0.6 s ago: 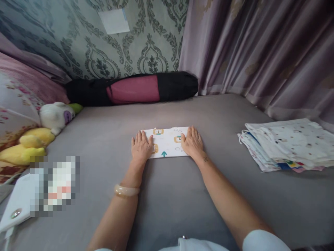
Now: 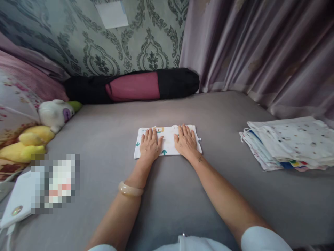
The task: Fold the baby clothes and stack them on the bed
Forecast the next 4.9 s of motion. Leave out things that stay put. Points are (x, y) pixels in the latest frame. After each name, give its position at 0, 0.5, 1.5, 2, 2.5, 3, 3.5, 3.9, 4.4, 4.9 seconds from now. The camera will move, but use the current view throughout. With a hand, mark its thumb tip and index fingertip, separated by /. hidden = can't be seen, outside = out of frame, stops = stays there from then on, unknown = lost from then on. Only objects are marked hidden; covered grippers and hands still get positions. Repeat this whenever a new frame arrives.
white baby cloth with lion print: (168, 141) (168, 141) (168, 141) (168, 141) (168, 141) (168, 141) (168, 141) (169, 142) (168, 141) (168, 131)
left hand: (161, 138)/(154, 129) (164, 139)/(162, 131) (119, 129)/(127, 128) (119, 128)/(128, 127) (154, 137)/(156, 131) (155, 137)/(154, 131) (151, 132)/(152, 132) (148, 131)/(151, 129) (146, 130)/(149, 127) (140, 119)/(142, 118)
right hand: (176, 135)/(180, 126) (170, 138)/(171, 129) (153, 137)/(157, 127) (140, 141)/(143, 131) (159, 138)/(162, 128) (173, 136)/(177, 127) (185, 129)/(181, 129) (186, 127)/(183, 126) (187, 126)/(185, 126) (196, 115)/(190, 113)

